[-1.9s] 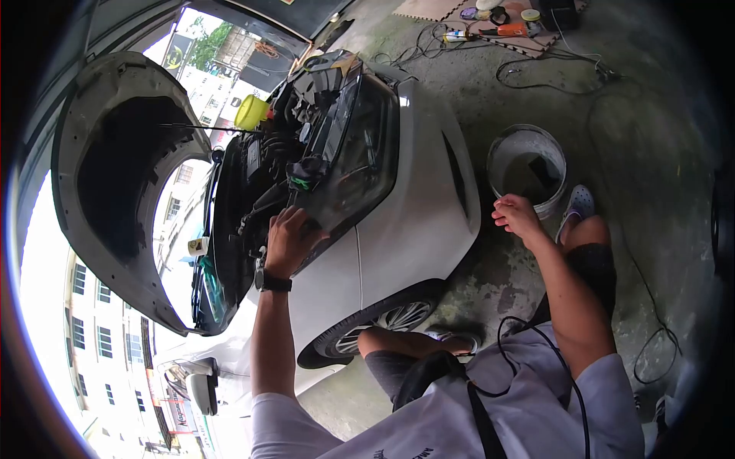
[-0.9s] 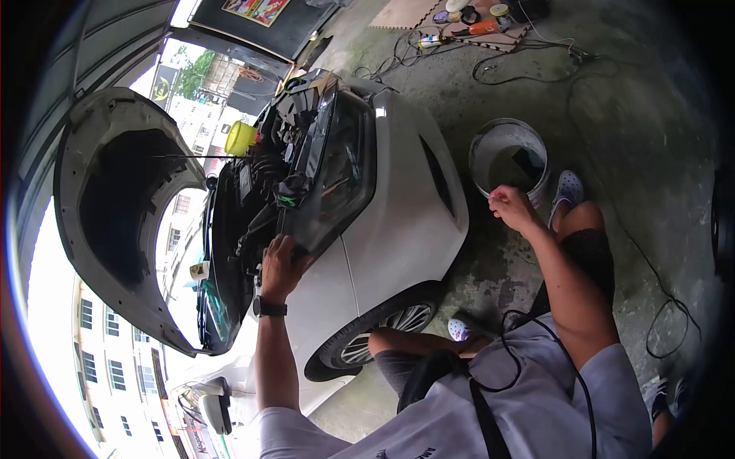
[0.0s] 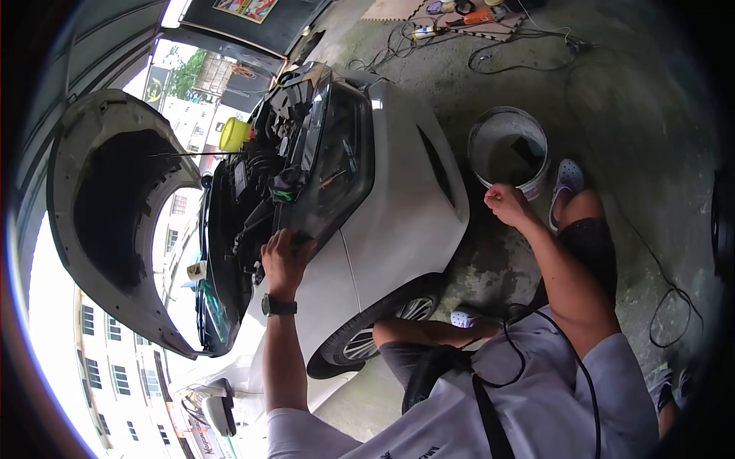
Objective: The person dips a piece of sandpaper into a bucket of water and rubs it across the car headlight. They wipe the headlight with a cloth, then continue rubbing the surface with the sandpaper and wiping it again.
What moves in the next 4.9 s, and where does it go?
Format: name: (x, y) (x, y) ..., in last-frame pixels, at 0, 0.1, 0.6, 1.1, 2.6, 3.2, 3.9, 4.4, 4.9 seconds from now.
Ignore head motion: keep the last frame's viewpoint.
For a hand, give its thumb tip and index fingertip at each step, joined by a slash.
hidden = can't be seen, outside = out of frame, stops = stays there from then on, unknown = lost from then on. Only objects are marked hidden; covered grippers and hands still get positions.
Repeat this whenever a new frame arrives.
black sandpaper block: (299, 240) (305, 228) (310, 215) (311, 212) (310, 218) (296, 241) (307, 213) stops
left hand: (313, 238)/(296, 237) (318, 228)/(302, 226) (323, 215)/(308, 211) (320, 215)/(307, 208) (321, 221)/(306, 218) (313, 238)/(297, 234) (322, 219)/(306, 213) stops
right hand: (486, 196)/(488, 196) (485, 196)/(487, 197) (482, 201)/(485, 201) (483, 202)/(486, 202) (485, 207)/(489, 207) (491, 204)/(495, 203) (484, 204)/(488, 204) (482, 207)/(486, 206) (481, 211)/(485, 210)

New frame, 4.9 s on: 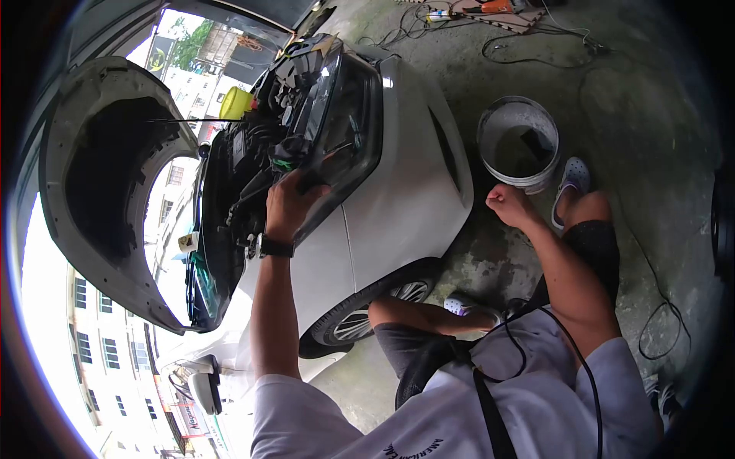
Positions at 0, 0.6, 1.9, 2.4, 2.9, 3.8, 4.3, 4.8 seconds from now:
black sandpaper block: (308, 182) (287, 209) (297, 188) (298, 191) (292, 198) (301, 185) (298, 195) (299, 195)
left hand: (323, 191)/(309, 185) (305, 215)/(292, 208) (313, 193)/(297, 188) (314, 196)/(297, 193) (309, 203)/(295, 197) (315, 191)/(300, 189) (312, 199)/(299, 193) (316, 198)/(297, 196)
right hand: (488, 199)/(492, 198) (489, 198)/(493, 196) (494, 195)/(497, 195) (495, 195)/(499, 195) (499, 195)/(502, 195) (495, 196)/(498, 197) (498, 196)/(502, 195) (504, 194)/(507, 194)

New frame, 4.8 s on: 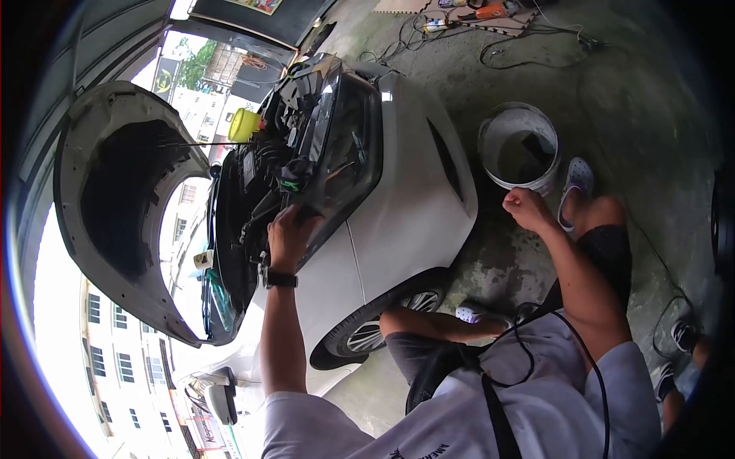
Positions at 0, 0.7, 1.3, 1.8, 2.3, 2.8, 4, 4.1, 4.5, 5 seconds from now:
black sandpaper block: (305, 213) (312, 214) (319, 207) (319, 212) (317, 219) (315, 225) (333, 211) (325, 220) (330, 216) (320, 224)
left hand: (321, 216)/(304, 215) (327, 218)/(307, 215) (333, 206)/(313, 208) (334, 213)/(313, 212) (331, 221)/(312, 220) (327, 225)/(309, 224) (342, 213)/(323, 208) (337, 222)/(319, 216) (340, 218)/(321, 214) (332, 225)/(311, 224)

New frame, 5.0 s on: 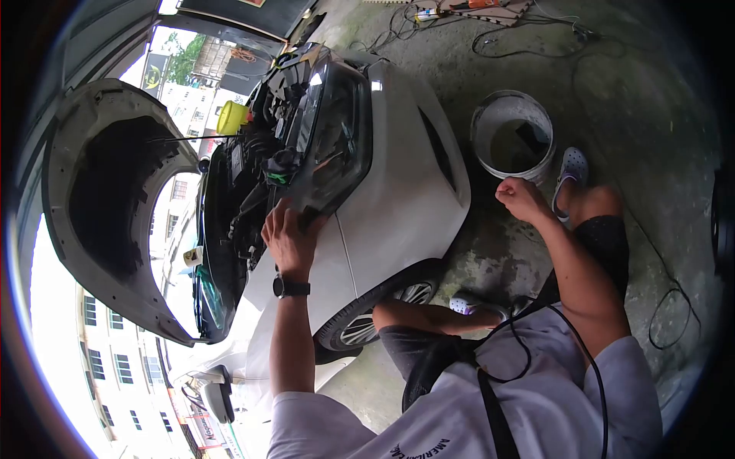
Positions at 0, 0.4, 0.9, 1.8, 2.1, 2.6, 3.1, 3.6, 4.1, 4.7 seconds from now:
black sandpaper block: (308, 217) (313, 211) (306, 212) (296, 226) (284, 243) (285, 238) (286, 234) (291, 226) (301, 217) (293, 229)
left hand: (321, 217)/(299, 216) (324, 210)/(302, 204) (319, 216)/(296, 210) (309, 230)/(288, 225) (299, 244)/(280, 240) (302, 237)/(279, 231) (301, 236)/(280, 228) (306, 229)/(283, 222) (315, 219)/(292, 211) (308, 232)/(287, 226)

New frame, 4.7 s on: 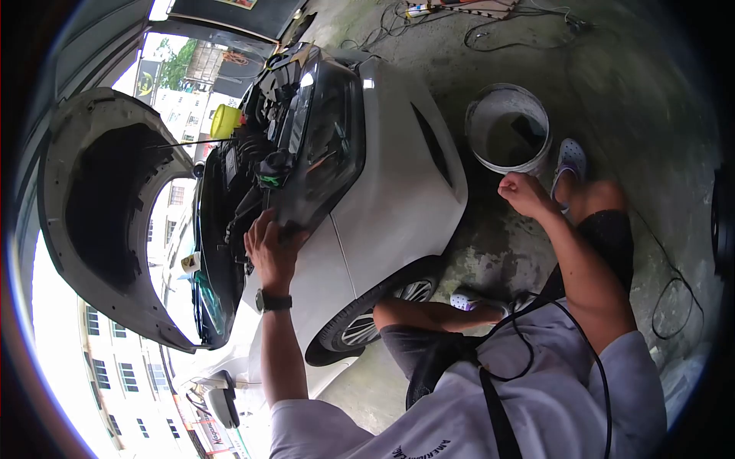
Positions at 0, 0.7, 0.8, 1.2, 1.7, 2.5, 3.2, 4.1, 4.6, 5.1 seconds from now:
black sandpaper block: (288, 232) (286, 236) (294, 221) (292, 227) (306, 214) (296, 230) (310, 197) (316, 194) (318, 195) (315, 200)
left hand: (303, 234)/(281, 229) (302, 235)/(280, 233) (308, 223)/(286, 222) (309, 228)/(286, 225) (318, 216)/(296, 212) (311, 228)/(289, 226) (323, 199)/(298, 190) (330, 195)/(304, 191) stops

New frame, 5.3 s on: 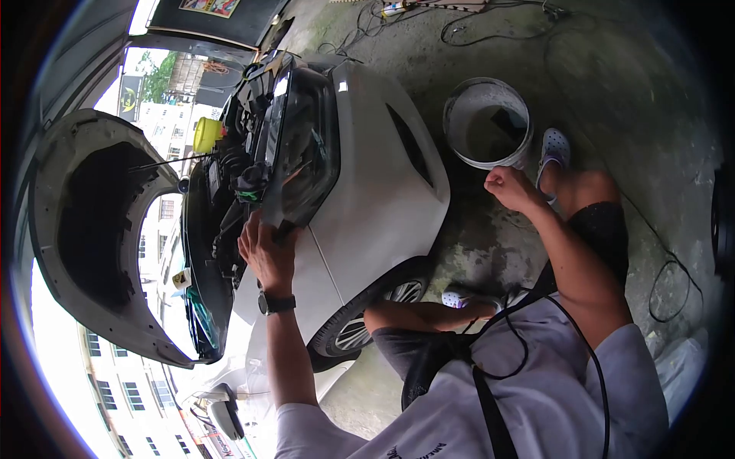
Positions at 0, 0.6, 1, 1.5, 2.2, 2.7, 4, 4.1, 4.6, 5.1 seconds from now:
black sandpaper block: (283, 232) (435, 220) (407, 219) (389, 258) (286, 216) (277, 243) (264, 245) (271, 226) (288, 206) (282, 216)
left hand: (297, 230)/(274, 227) (425, 225)/(414, 216) (411, 250)/(397, 235) (395, 269)/(398, 270) (538, 313)/(550, 311) (462, 307)/(449, 300) (437, 306)/(426, 302) (439, 307)/(430, 303) (431, 313)/(421, 308) (428, 315)/(419, 310)
right hand: (485, 182)/(490, 180) (440, 200)/(426, 212) (409, 219)/(405, 214) (384, 265)/(385, 260) (287, 224)/(282, 212) (278, 252)/(267, 241) (270, 256)/(257, 242) (276, 238)/(263, 225) (291, 218)/(279, 206) (285, 229)/(274, 215)

